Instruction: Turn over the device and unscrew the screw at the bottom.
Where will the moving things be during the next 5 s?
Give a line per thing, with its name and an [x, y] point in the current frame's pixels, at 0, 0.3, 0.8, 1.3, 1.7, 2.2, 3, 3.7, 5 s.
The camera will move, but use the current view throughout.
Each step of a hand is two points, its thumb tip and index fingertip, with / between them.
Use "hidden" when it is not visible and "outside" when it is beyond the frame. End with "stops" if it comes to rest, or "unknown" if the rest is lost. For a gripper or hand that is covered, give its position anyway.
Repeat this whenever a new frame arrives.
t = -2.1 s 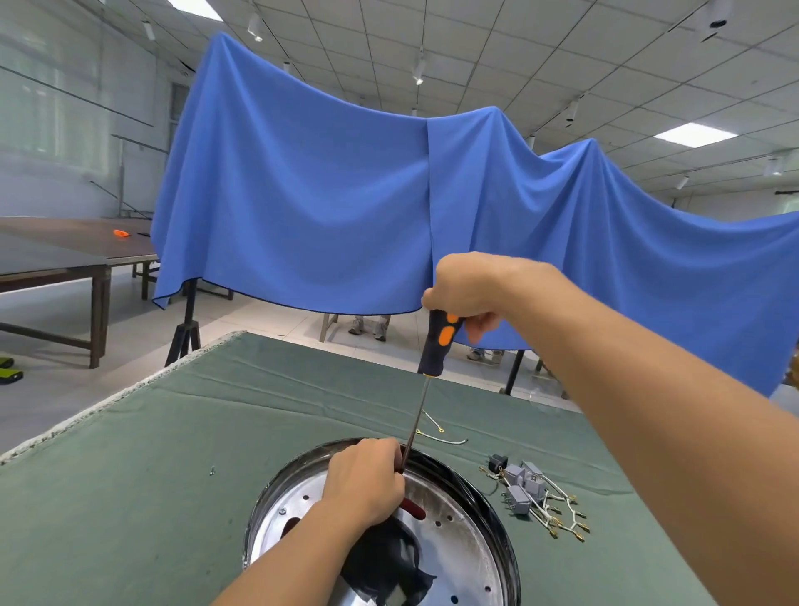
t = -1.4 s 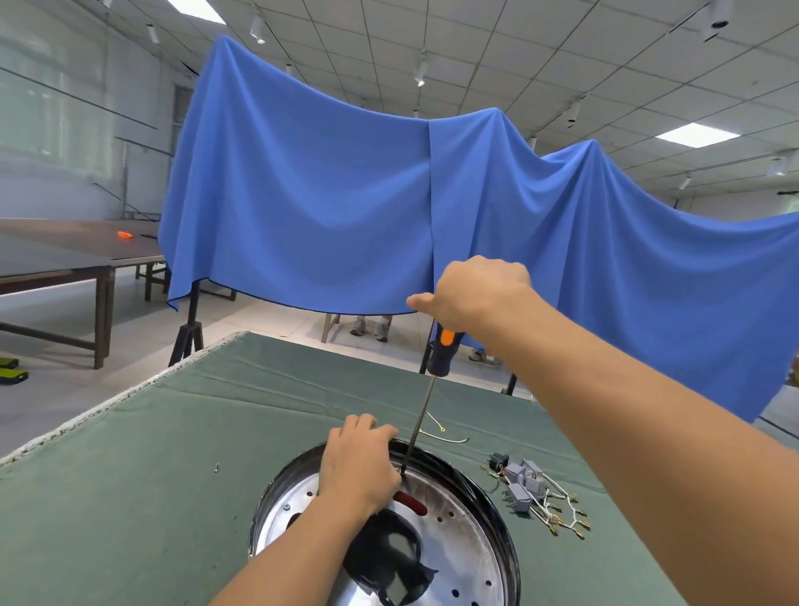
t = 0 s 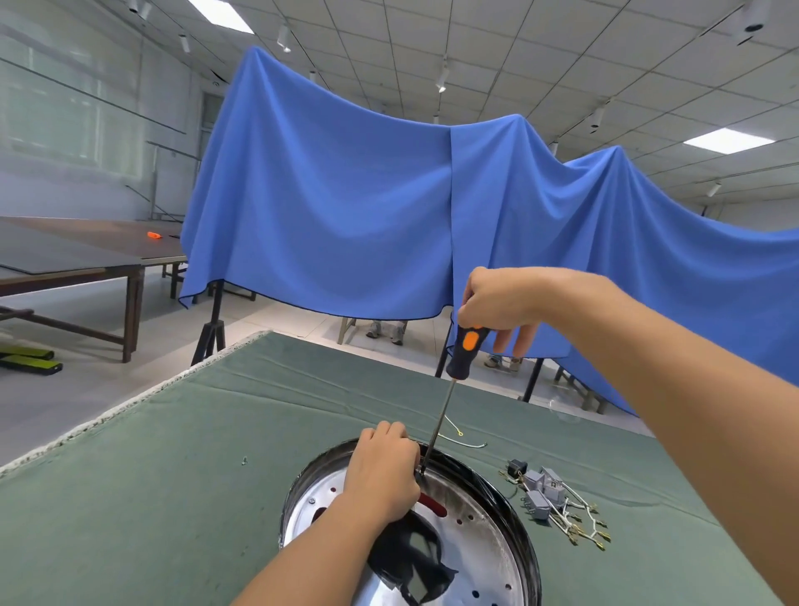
right hand: [470, 317]/[477, 320] [481, 315]/[487, 328] [465, 317]/[478, 325] [471, 310]/[468, 319] [464, 314]/[471, 313] [460, 301]/[490, 318] [469, 304]/[470, 298] [469, 309]/[461, 286] [448, 302]/[461, 299]

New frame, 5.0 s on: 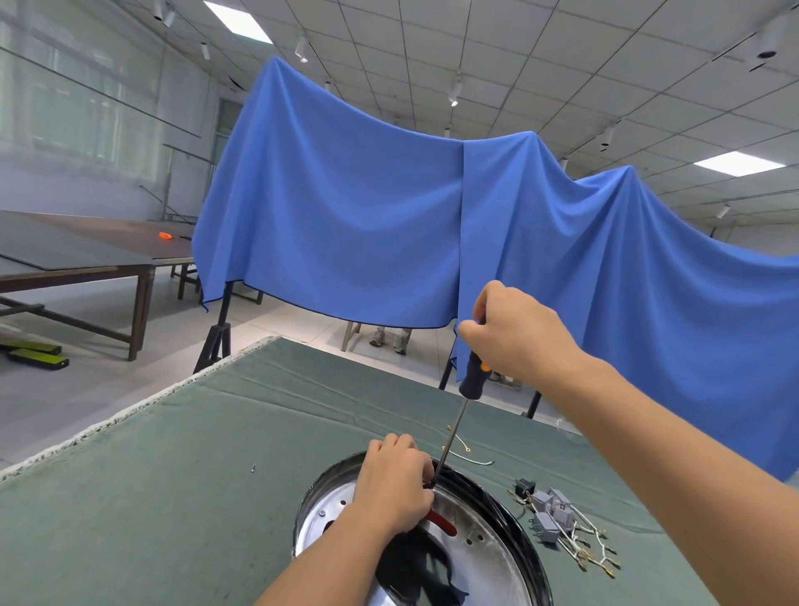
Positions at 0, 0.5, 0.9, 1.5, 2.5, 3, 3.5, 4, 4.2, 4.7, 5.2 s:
black and orange screwdriver: [471, 390] [471, 380] [483, 371] [421, 459] [389, 457] [391, 456] [391, 457] [391, 458] [391, 458] [440, 441] [476, 446]
round metal device with red base: [421, 560] [421, 561] [420, 558] [419, 581] [419, 581] [419, 581] [419, 581] [419, 581] [419, 581] [419, 581] [429, 592]
left hand: [433, 475]/[435, 463] [437, 470]/[434, 464] [422, 447]/[421, 455] [400, 413]/[407, 415] [246, 460]/[262, 454] [241, 468]/[255, 462] [240, 470]/[246, 455] [258, 464]/[263, 448] [258, 454]/[260, 446] [303, 466]/[293, 495] [301, 503]/[335, 492]
right hand: [467, 319]/[480, 317] [470, 305]/[479, 302] [485, 336]/[507, 332] [422, 454]/[444, 457] [380, 479]/[401, 454] [383, 482]/[401, 455] [382, 479]/[401, 455] [382, 480]/[401, 456] [382, 480]/[401, 456] [448, 423]/[417, 419] [450, 440]/[466, 431]

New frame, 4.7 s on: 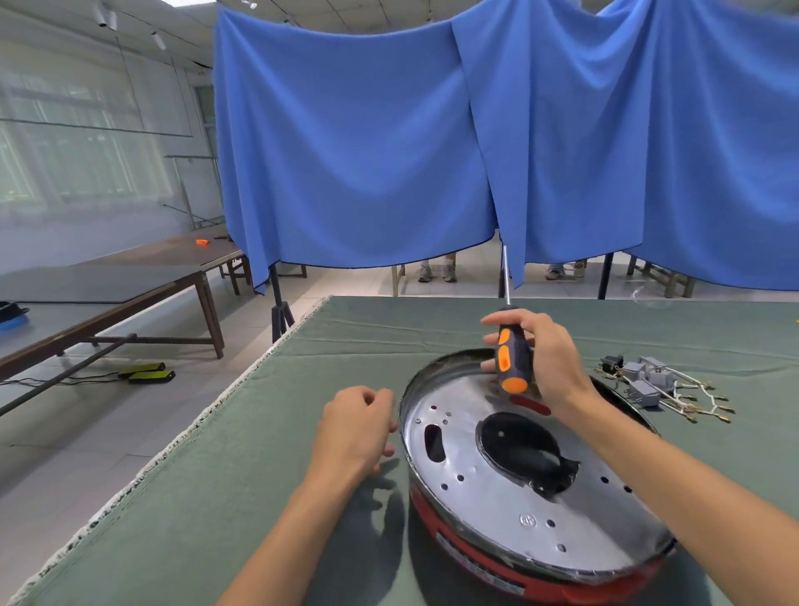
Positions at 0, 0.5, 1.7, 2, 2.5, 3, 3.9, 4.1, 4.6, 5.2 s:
black and orange screwdriver: [511, 337] [549, 332] [627, 316] [640, 298] [601, 316] [584, 312] [576, 313] [568, 290] [507, 265] [544, 268]
round metal device with red base: [532, 467] [537, 469] [601, 464] [594, 460] [520, 465] [518, 467] [520, 465] [519, 464] [522, 457] [521, 458]
left hand: [387, 394]/[387, 421] [395, 425]/[423, 410] [482, 387]/[504, 394] [478, 375]/[491, 381] [460, 374]/[472, 366] [498, 380]/[504, 379] [504, 384]/[511, 381] [502, 384]/[510, 382] [511, 359]/[512, 370] [516, 358]/[509, 383]
right hand: [515, 318]/[482, 324] [520, 333]/[536, 320] [628, 292]/[636, 304] [646, 267]/[654, 289] [602, 295]/[623, 315] [586, 285]/[607, 303] [576, 288]/[594, 304] [563, 261]/[593, 285] [491, 240]/[500, 252] [526, 171]/[568, 192]

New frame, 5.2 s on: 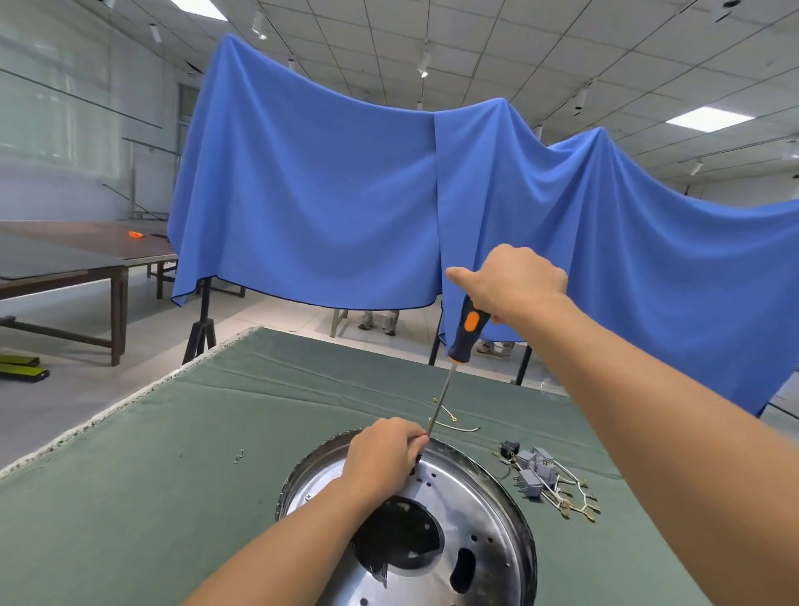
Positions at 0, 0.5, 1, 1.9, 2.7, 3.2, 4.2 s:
black and orange screwdriver: [459, 352] [454, 351] [439, 354] [434, 353] [447, 354] [453, 356] [456, 353]
left hand: [422, 430]/[410, 454] [402, 450]/[417, 447] stops
right hand: [459, 265]/[489, 291] [454, 293]/[474, 308] [433, 292]/[445, 301] [438, 306]/[437, 303] [451, 311]/[453, 306] [446, 313]/[460, 307] [460, 300]/[461, 301]

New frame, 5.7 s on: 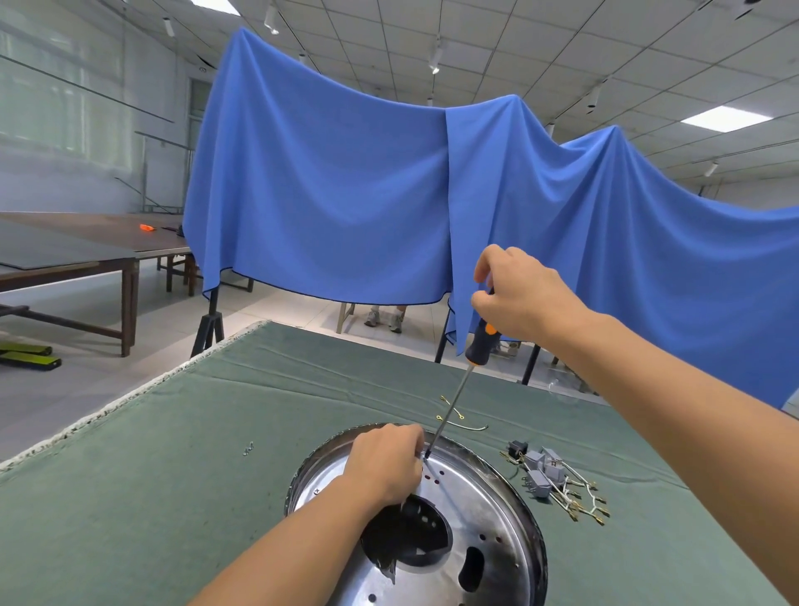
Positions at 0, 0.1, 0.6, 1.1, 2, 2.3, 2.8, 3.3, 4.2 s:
black and orange screwdriver: [477, 355] [473, 354] [480, 355] [491, 338] [443, 420] [440, 430] [439, 443] [441, 443] [365, 422]
round metal device with red base: [415, 532] [414, 532] [413, 531] [410, 531] [406, 532] [403, 534] [402, 539] [400, 540] [421, 556]
left hand: [413, 448]/[419, 440] [417, 446]/[423, 439] [429, 445]/[428, 439] [422, 445]/[423, 445] [417, 443]/[417, 432] [424, 440]/[417, 427] [420, 445]/[415, 445] [414, 454]/[413, 445] [244, 447]/[243, 452]
right hand: [476, 287]/[481, 279] [463, 290]/[474, 275] [477, 290]/[495, 278] [502, 262]/[513, 271] [452, 399]/[467, 404] [459, 412]/[465, 423] [436, 447]/[456, 442] [439, 449]/[456, 445] [369, 424]/[381, 440]

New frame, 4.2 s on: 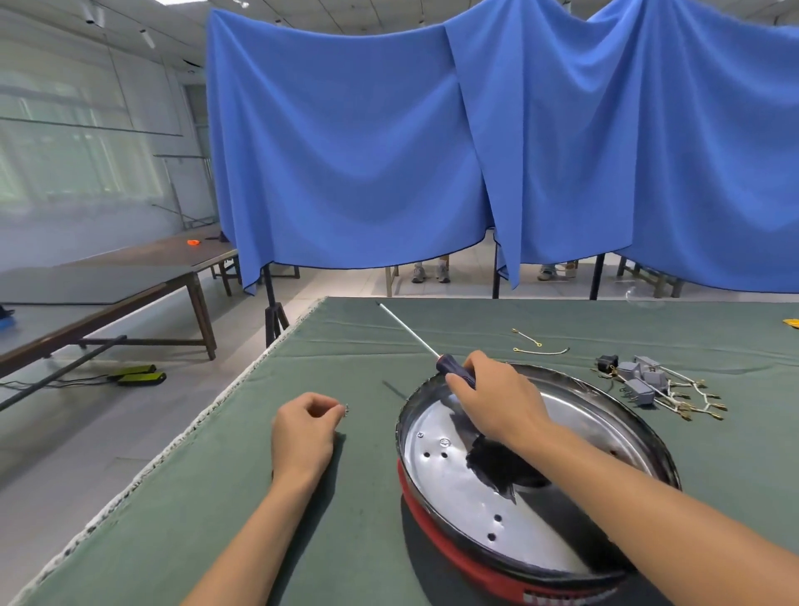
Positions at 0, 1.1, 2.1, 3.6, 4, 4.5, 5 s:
black and orange screwdriver: [448, 365] [456, 355] [514, 339] [533, 304] [528, 302] [512, 283] [496, 273]
round metal device with red base: [534, 476] [537, 472] [525, 469] [541, 456] [542, 454] [544, 456] [542, 449]
left hand: [342, 410]/[343, 413] [404, 394]/[397, 414] [404, 414]/[412, 420] [461, 389]/[454, 352] [460, 389]/[453, 352] [461, 393]/[454, 355] [489, 340]/[491, 348]
right hand: [452, 366]/[467, 379] [459, 356]/[471, 375] [486, 356]/[493, 337] [521, 277]/[548, 307] [518, 275]/[542, 304] [503, 261]/[525, 278] [471, 252]/[486, 274]

